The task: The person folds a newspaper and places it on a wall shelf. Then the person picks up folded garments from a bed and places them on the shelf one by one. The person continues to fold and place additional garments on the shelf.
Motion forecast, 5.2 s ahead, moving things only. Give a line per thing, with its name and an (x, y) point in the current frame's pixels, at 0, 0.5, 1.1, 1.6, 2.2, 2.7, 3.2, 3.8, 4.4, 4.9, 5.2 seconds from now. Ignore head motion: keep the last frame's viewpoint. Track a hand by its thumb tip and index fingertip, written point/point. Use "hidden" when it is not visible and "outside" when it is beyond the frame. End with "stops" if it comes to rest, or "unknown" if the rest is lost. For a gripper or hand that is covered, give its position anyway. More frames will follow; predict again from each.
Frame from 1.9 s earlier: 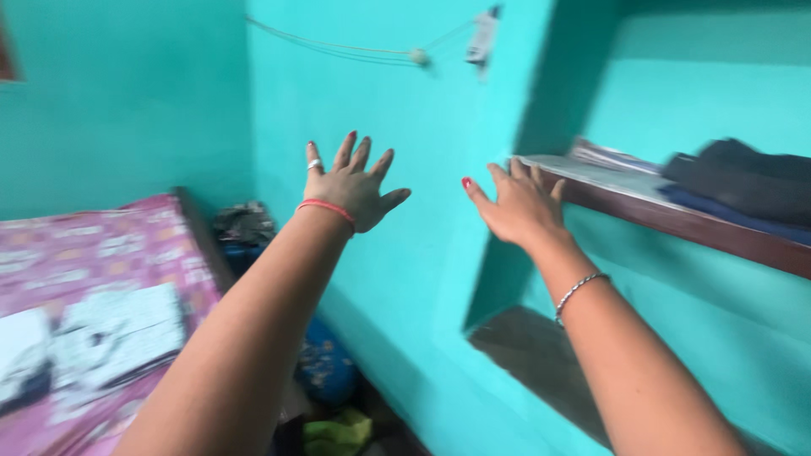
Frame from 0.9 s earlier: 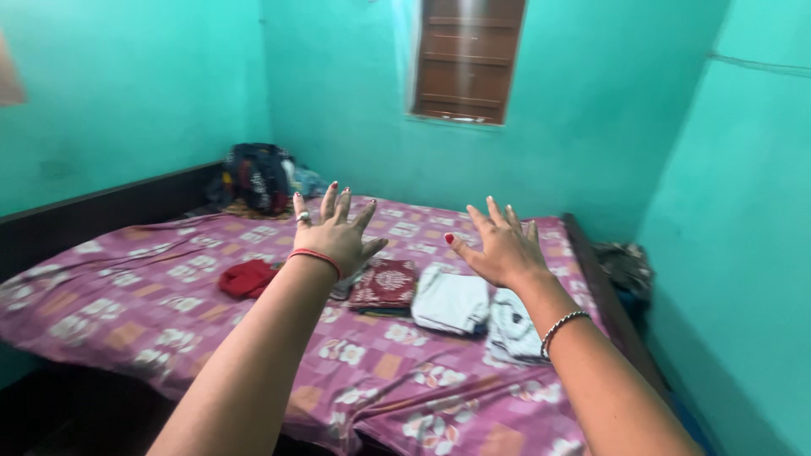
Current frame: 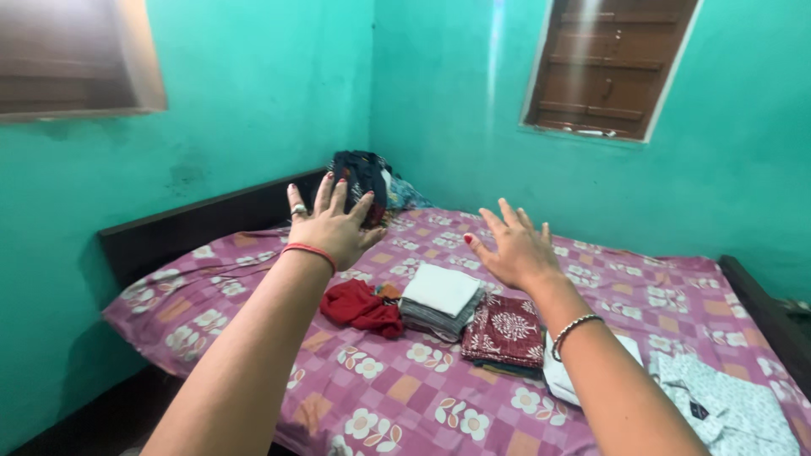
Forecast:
crumpled red garment: (360, 308) (360, 308) (360, 308) (360, 308) (360, 308) (366, 258) (378, 237) (381, 209) stops
left hand: (382, 233)/(368, 193) (377, 204)/(369, 179) (399, 234)/(399, 224) (391, 274)/(389, 262) (396, 289)/(383, 275) (391, 284)/(384, 283) (393, 273)/(392, 277) (412, 260)/(405, 251) (392, 268)/(386, 265) (380, 270)/(370, 267) (402, 270)/(394, 255)
right hand: (466, 240)/(483, 208) (451, 213)/(466, 194) (454, 253)/(464, 243) (435, 279)/(447, 266) (431, 306)/(446, 305) (420, 312)/(432, 318) (393, 277)/(401, 273) (421, 269)/(427, 263) (425, 291)/(434, 281) (413, 295)/(423, 284) (430, 294)/(440, 280)

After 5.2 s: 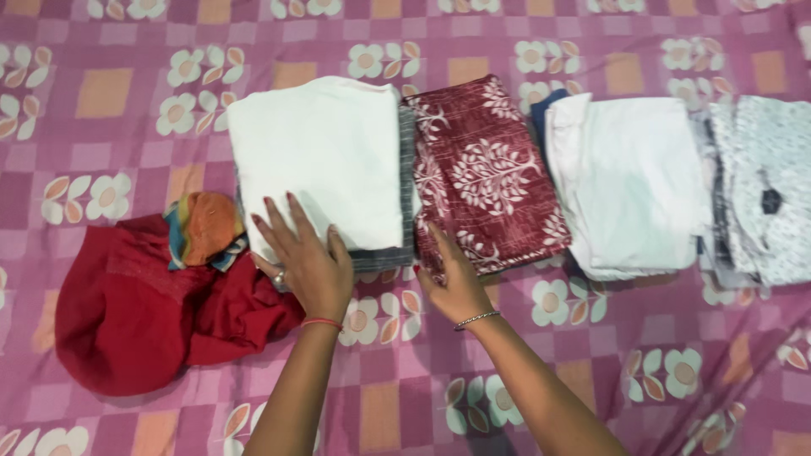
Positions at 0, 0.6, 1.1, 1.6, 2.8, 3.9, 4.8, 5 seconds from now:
white folded cloth: (317, 167) (317, 167) (317, 167) (317, 167) (232, 136) (305, 237) hidden hidden
left hand: (329, 233)/(285, 200) (398, 238)/(373, 208) (382, 240)/(352, 213) (304, 258)/(266, 237) (211, 203)/(223, 184) (279, 184)/(293, 133) unknown
right hand: (420, 270)/(431, 218) (516, 271)/(532, 233) (527, 263)/(541, 229) (470, 239)/(478, 198) (336, 186)/(340, 188) (481, 200)/(450, 178) unknown

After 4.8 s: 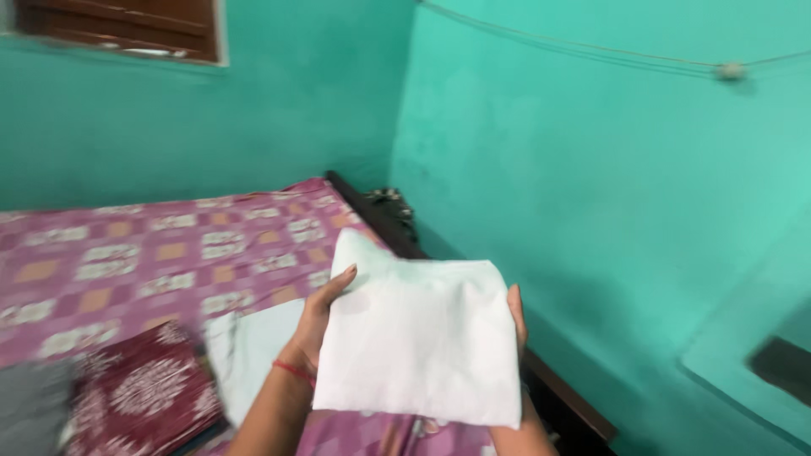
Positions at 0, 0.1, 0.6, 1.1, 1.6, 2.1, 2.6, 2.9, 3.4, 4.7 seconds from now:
white folded cloth: (419, 336) (471, 329) (661, 319) outside outside outside outside outside outside outside
left hand: (354, 272)/(386, 276) (401, 265)/(431, 267) (600, 258)/(620, 273) outside outside outside outside outside outside outside
right hand: (520, 279)/(468, 262) (572, 286)/(514, 264) outside/(730, 280) outside outside outside outside outside outside outside

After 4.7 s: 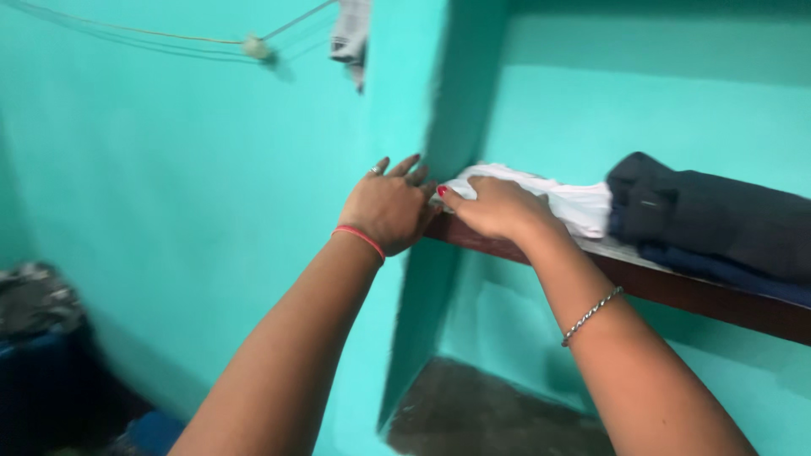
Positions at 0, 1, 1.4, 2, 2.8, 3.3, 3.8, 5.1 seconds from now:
right hand: (443, 194)/(471, 183) outside unknown

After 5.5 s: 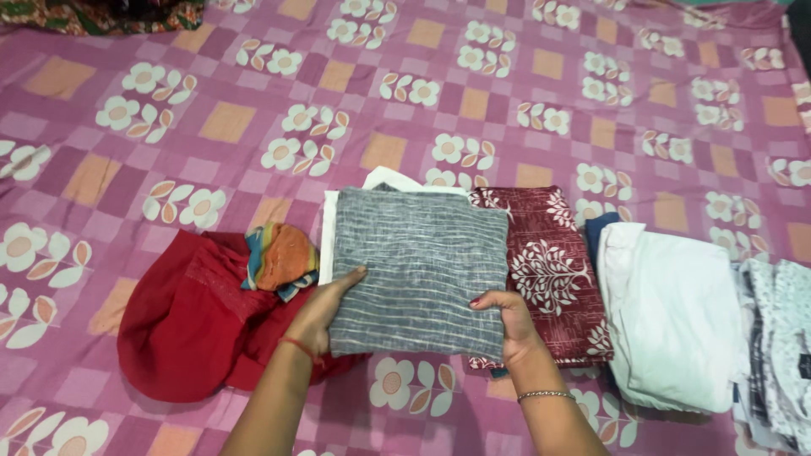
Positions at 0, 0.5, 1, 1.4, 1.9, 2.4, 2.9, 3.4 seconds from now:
grey striped folded garment: (419, 272) (482, 266) (662, 394) outside outside hidden hidden hidden
left hand: (363, 272)/(370, 282) (397, 226)/(419, 229) (695, 420)/(707, 417) outside unknown
right hand: (479, 302)/(457, 290) (582, 327)/(554, 299) outside unknown

